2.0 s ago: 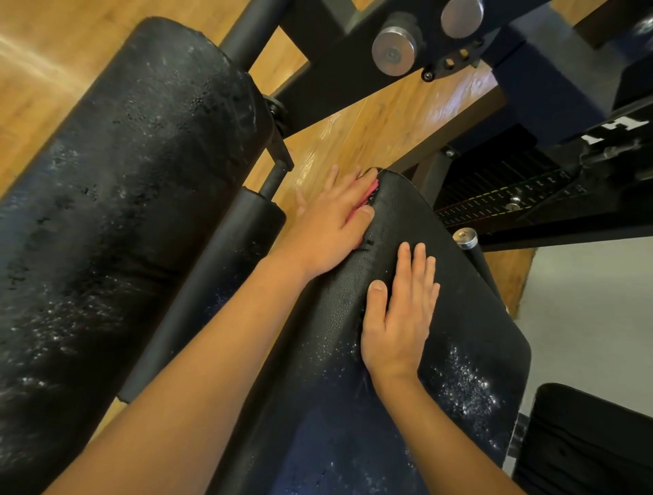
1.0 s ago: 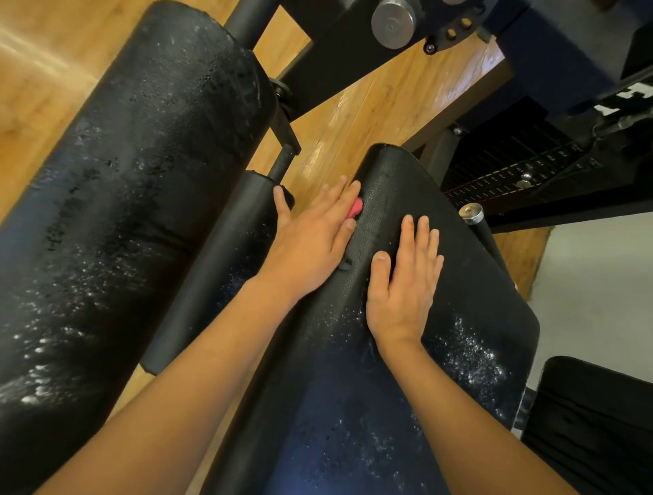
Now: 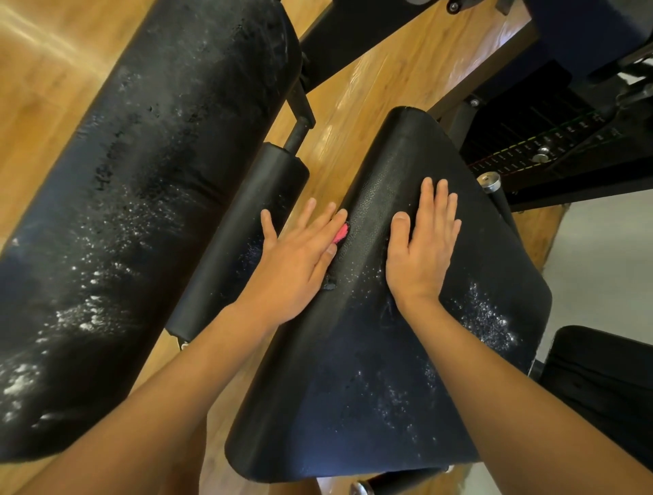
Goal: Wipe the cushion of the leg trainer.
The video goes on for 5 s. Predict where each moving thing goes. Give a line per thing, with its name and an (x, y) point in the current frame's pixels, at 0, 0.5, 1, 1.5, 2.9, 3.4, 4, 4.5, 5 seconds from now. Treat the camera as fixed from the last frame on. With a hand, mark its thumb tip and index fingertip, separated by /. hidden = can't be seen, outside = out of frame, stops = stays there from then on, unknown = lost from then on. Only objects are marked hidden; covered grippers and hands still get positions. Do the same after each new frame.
pink cleaning cloth: (340, 234) (335, 232) (314, 271) (301, 291) (258, 391) (306, 276) (414, 100) (408, 138) (403, 157)
left hand: (330, 245)/(339, 208) (337, 240)/(338, 203) (314, 277)/(316, 241) (297, 307)/(304, 269) (250, 401)/(258, 360) (304, 273)/(316, 243) (415, 100)/(418, 92) (399, 147)/(409, 116) (403, 155)/(403, 125)

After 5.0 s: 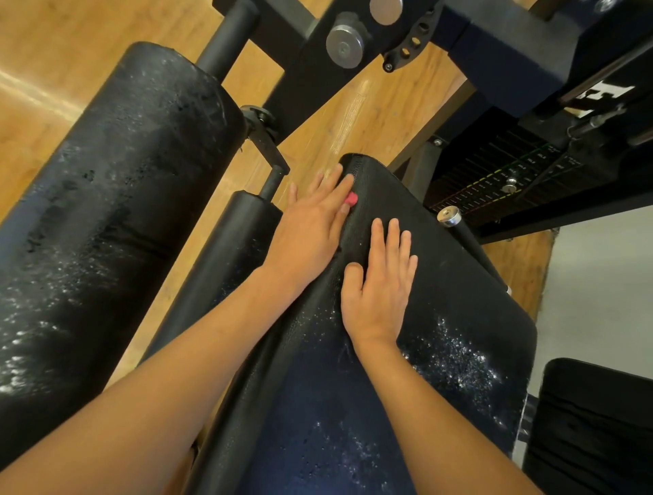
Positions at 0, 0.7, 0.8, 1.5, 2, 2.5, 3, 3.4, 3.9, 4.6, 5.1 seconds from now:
pink cleaning cloth: (351, 199) (329, 254) (330, 241) (306, 297) (299, 321) (298, 315) (258, 419) (260, 419) (243, 475) (262, 369) (351, 188)
left hand: (348, 198)/(349, 170) (321, 256)/(324, 219) (323, 245)/(325, 209) (298, 301)/(305, 262) (288, 336)/(299, 296) (290, 327)/(300, 289) (249, 429)/(261, 383) (252, 433)/(260, 388) (237, 489)/(245, 433) (259, 374)/(265, 328) (351, 191)/(350, 164)

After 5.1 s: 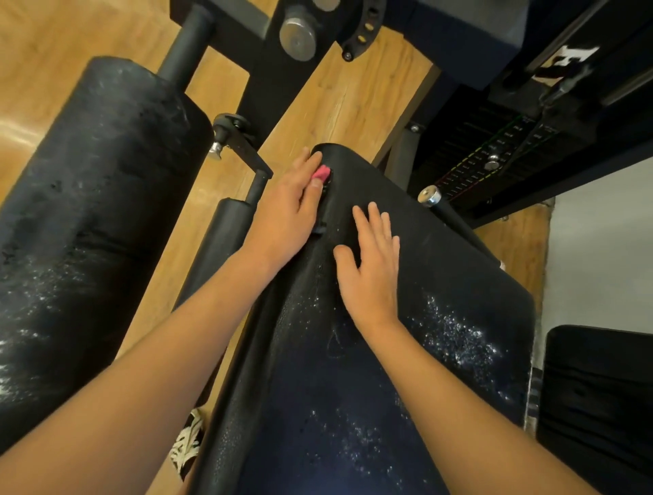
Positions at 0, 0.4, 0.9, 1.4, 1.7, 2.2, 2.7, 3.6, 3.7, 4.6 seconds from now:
pink cleaning cloth: (321, 173) (342, 144) (334, 187) (334, 168) (315, 229) (324, 218) (321, 235) (301, 304) (293, 326) (272, 402)
left hand: (320, 176)/(319, 151) (344, 143)/(342, 122) (328, 195)/(329, 164) (330, 179)/(325, 150) (315, 239)/(311, 201) (319, 232)/(318, 194) (316, 244)/(312, 207) (292, 320)/(295, 276) (287, 337)/(290, 292) (268, 410)/(269, 360)
right hand: (347, 245)/(362, 206) (364, 248)/(384, 215) stops

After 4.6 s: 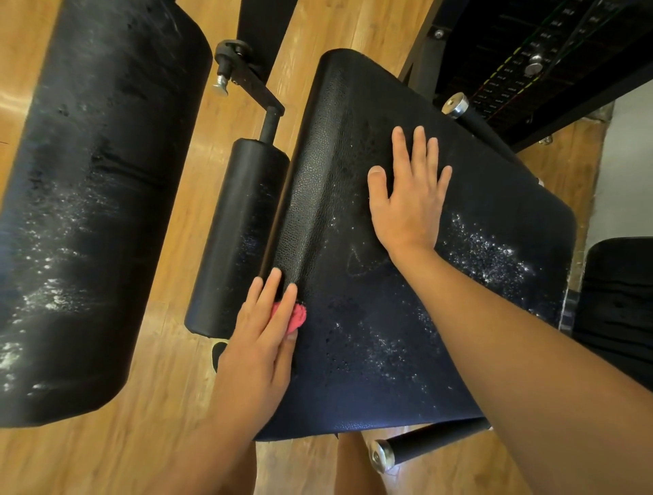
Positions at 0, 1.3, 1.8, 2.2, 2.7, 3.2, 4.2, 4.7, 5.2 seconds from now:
pink cleaning cloth: (296, 316) (268, 381) (335, 187) (368, 81) (381, 69) (361, 112) (359, 109) (348, 164) (352, 151)
left hand: (293, 323)/(290, 280) (271, 386)/(264, 342) (334, 192)/(330, 148) (367, 82)/(364, 51) (380, 67)/(374, 47) (359, 113)/(354, 76) (355, 108)/(352, 72) (343, 168)/(341, 127) (345, 157)/(341, 118)
right hand: (381, 166)/(403, 130) (380, 168)/(403, 131) (380, 169)/(402, 133) (396, 185)/(415, 151) (396, 191)/(419, 158) stops

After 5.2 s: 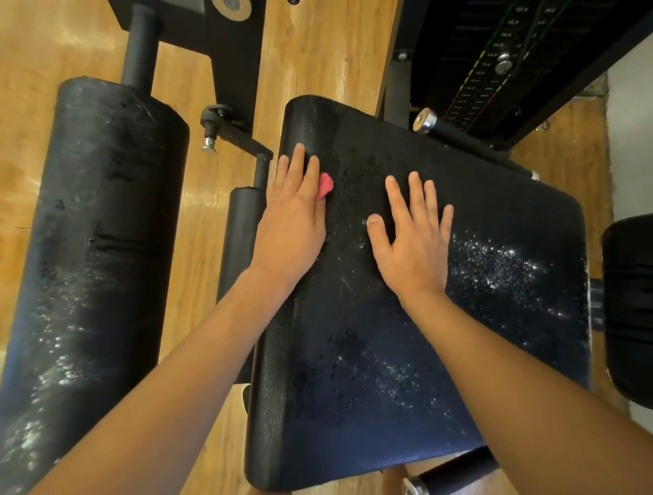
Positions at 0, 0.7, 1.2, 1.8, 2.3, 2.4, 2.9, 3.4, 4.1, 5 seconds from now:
pink cleaning cloth: (324, 186) (321, 220) (319, 223) (317, 300) (316, 298) (314, 326) (314, 325) (311, 418) (309, 442) (328, 179)
left hand: (319, 193)/(309, 158) (314, 229)/(305, 189) (316, 230)/(303, 191) (309, 309)/(299, 262) (305, 315)/(300, 269) (304, 339)/(299, 292) (302, 340)/(295, 294) (302, 428)/(292, 376) (301, 450)/(295, 398) (326, 192)/(310, 162)

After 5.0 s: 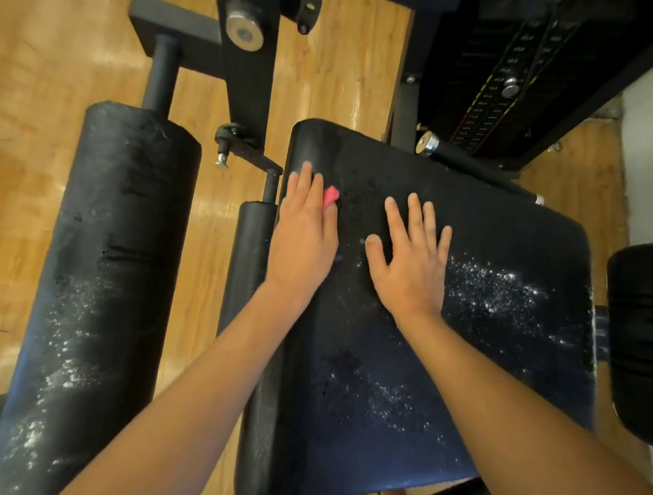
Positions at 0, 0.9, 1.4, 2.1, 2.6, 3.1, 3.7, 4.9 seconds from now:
pink cleaning cloth: (330, 196) (349, 150) (350, 138) (350, 151) (345, 185) (342, 218) (341, 209) (339, 256)
left hand: (327, 208)/(313, 179) (339, 156)/(338, 125) (342, 141)/(340, 117) (344, 151)/(340, 131) (342, 185)/(335, 160) (334, 221)/(330, 184) (337, 211)/(329, 177) (334, 260)/(324, 220)

